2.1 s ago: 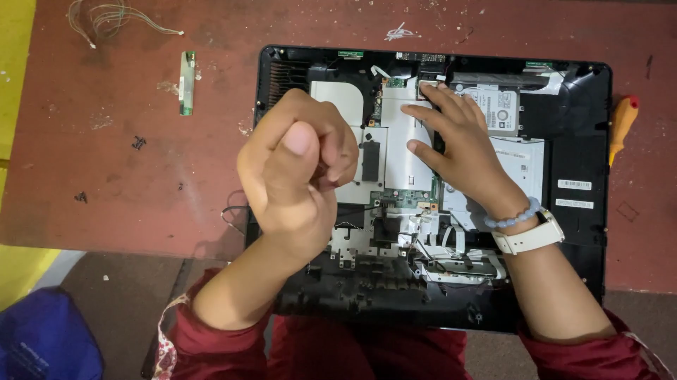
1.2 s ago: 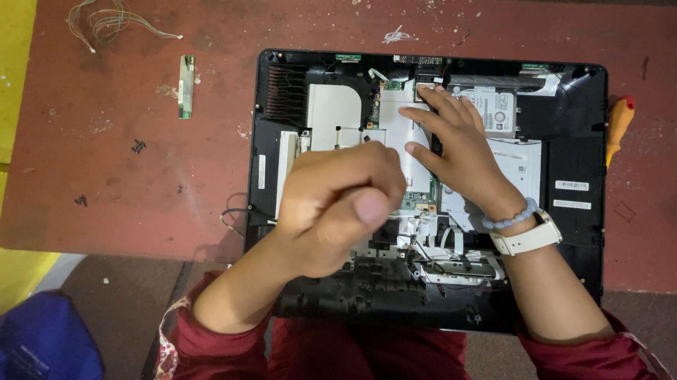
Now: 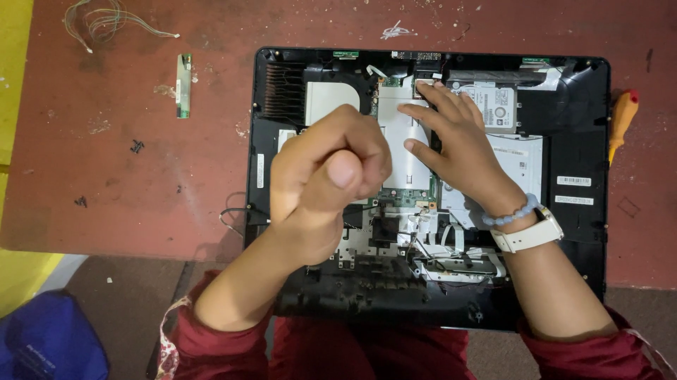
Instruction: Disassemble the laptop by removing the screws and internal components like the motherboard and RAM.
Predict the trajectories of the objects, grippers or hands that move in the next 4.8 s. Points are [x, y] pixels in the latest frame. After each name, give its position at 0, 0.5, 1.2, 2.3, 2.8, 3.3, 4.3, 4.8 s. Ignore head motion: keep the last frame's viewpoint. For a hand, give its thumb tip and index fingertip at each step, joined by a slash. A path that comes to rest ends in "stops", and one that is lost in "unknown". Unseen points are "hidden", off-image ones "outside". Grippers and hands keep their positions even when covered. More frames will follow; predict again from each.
screwdriver with translucent amber handle: hidden [362, 142] [355, 131] [353, 182] [376, 182] [353, 147] [315, 89] [316, 89]
left hand: [354, 159]/[369, 181] [398, 165]/[345, 126] [358, 135]/[376, 123] [406, 195]/[347, 154] [364, 194]/[424, 180] [288, 126]/[395, 176] [219, 92]/[262, 146] [225, 83]/[264, 139]
right hand: [406, 144]/[398, 109] [407, 144]/[399, 109] [407, 143]/[399, 109] [406, 142]/[399, 109] [405, 145]/[398, 106] [404, 144]/[399, 105] [404, 166]/[399, 128] [403, 166]/[397, 129]

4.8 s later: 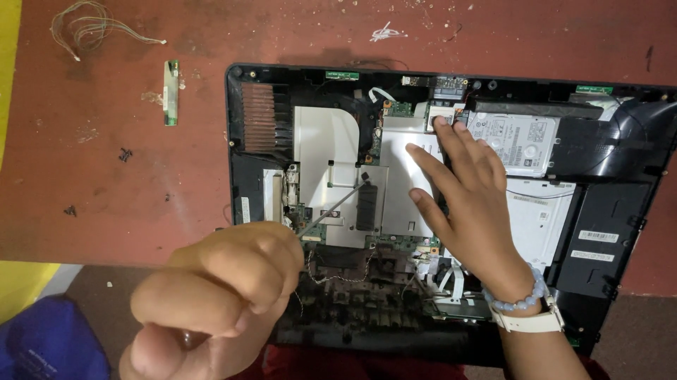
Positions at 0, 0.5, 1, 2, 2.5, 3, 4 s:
screwdriver with translucent amber handle: [300, 233] [296, 236] [289, 227] [424, 294] [326, 364] [312, 368] [355, 372]
left hand: [151, 333]/[230, 327] [133, 344]/[223, 331] [114, 317]/[213, 306] outside/[534, 193] outside/[380, 267] outside/[373, 318] outside/[405, 311]
right hand: [413, 191]/[410, 148] [413, 190]/[409, 147] [411, 190]/[408, 147] [413, 191]/[410, 148] [414, 190]/[409, 145] [440, 172]/[448, 121] [443, 164]/[442, 120]

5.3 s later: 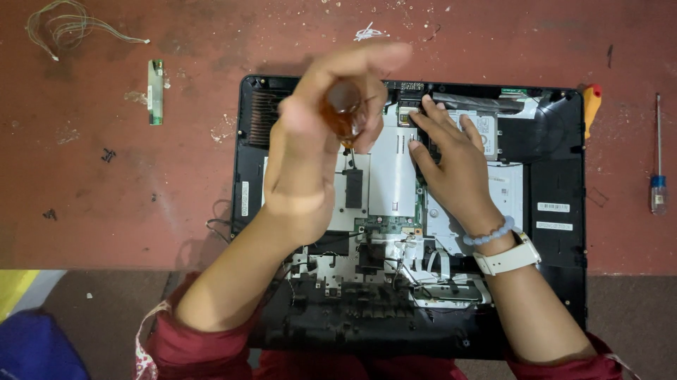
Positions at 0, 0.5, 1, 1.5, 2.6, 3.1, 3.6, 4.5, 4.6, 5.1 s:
screwdriver with translucent amber handle: [345, 114] [365, 108] [238, 235] outside [247, 293] hidden hidden [284, 71] [284, 72] [290, 69]
silver metal motherboard shield: [355, 173] [355, 173] [347, 180] [268, 216] [249, 258] [243, 336] [243, 336] hidden hidden hidden
left hand: [292, 109]/[398, 55] [339, 96]/[415, 63] [206, 319]/[245, 185] outside [244, 285]/[243, 282] [222, 353]/[222, 363] unknown
right hand: [412, 143]/[409, 112] [414, 142]/[409, 116] [337, 215]/[342, 167] [289, 269]/[277, 217] unknown

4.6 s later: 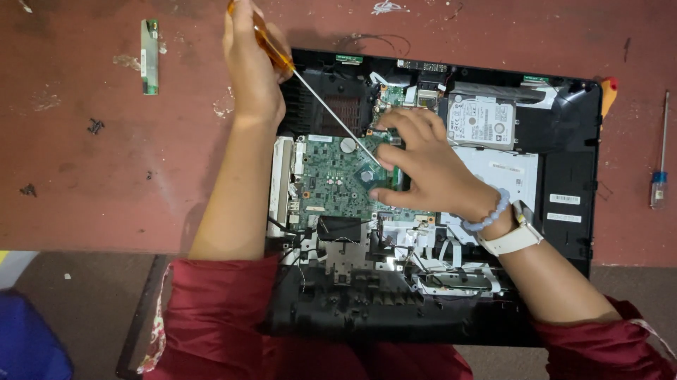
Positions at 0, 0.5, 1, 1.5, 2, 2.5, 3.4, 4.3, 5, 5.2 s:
screwdriver with translucent amber handle: [295, 74] [302, 71] [296, 75] [297, 71] [290, 74] [300, 58] [311, 57] [311, 49] stops
green RAM module: [396, 177] [398, 175] [413, 100] [446, 14] [456, 29] stops
silver coin cell battery: [348, 146] [348, 146] [348, 146] [348, 146] [347, 146] [372, 93] [412, 12] [418, 7] stops
left hand: [242, 0]/[257, 26] outside/[263, 23] [231, 0]/[254, 23] outside/[256, 19] outside/[252, 21] [229, 0]/[254, 21] [244, 2]/[260, 22] [239, 1]/[262, 20] outside/[257, 19] outside/[255, 18]
right hand: [371, 193]/[391, 174] [404, 176]/[393, 169] [423, 91]/[416, 89] [450, 20]/outside [338, 160]/[350, 138] [374, 118]/[372, 115] [412, 16]/[416, 1] [456, 115]/[453, 121] [398, 122]/[398, 124] [429, 99]/[425, 104]

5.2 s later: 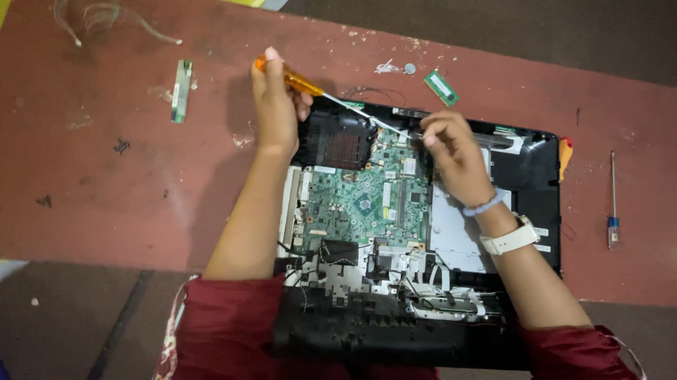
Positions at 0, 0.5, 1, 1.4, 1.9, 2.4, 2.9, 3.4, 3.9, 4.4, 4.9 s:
screwdriver with translucent amber handle: [324, 94] [410, 69] [424, 73] [412, 142] [433, 99] [431, 103] [431, 94] [438, 99] [435, 99] [491, 105] [511, 100]
left hand: [268, 52]/[283, 68] [431, 30]/[411, 25] [441, 65]/[423, 48] [423, 192]/[423, 151] [470, 105]/[437, 75] [467, 106]/[433, 87] [467, 99]/[434, 81] [473, 104]/[441, 87] [470, 104]/[441, 91] [485, 112]/[520, 78] [514, 113]/[529, 104]
right hand: [424, 139]/[420, 144] [411, 162]/[403, 153] [457, 140]/[465, 163] [432, 148]/[444, 151] [423, 155]/[412, 161] [422, 154]/[411, 157] [422, 153]/[410, 154] [422, 153]/[410, 157] [412, 161]/[409, 161] [414, 160]/[422, 163] [416, 155]/[421, 158]

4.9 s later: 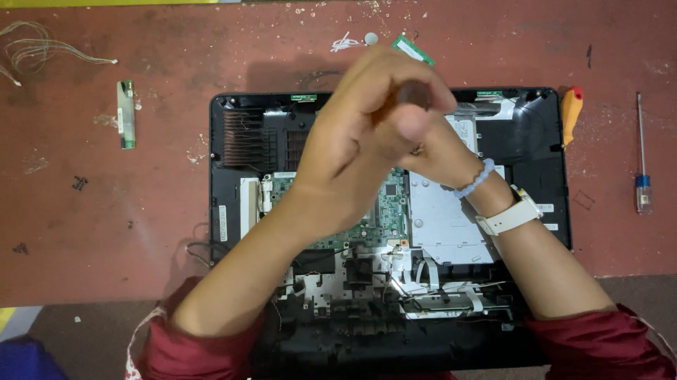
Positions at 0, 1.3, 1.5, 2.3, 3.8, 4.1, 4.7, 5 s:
screwdriver with translucent amber handle: [413, 98] [430, 93] [424, 124] [446, 118] [364, 103] [351, 93] [351, 85] [315, 77]
left hand: [405, 122]/[448, 94] [417, 106]/[477, 67] [483, 133]/[450, 110] [419, 118]/[465, 101] [335, 101]/[399, 83] [325, 93]/[384, 70] [318, 67]/[373, 45] [258, 30]/[321, 18]
right hand: [382, 145]/[389, 148] [383, 153]/[386, 148] [378, 146]/[383, 142] [380, 159]/[397, 159] [375, 158]/[369, 139] [377, 157]/[374, 151] stops

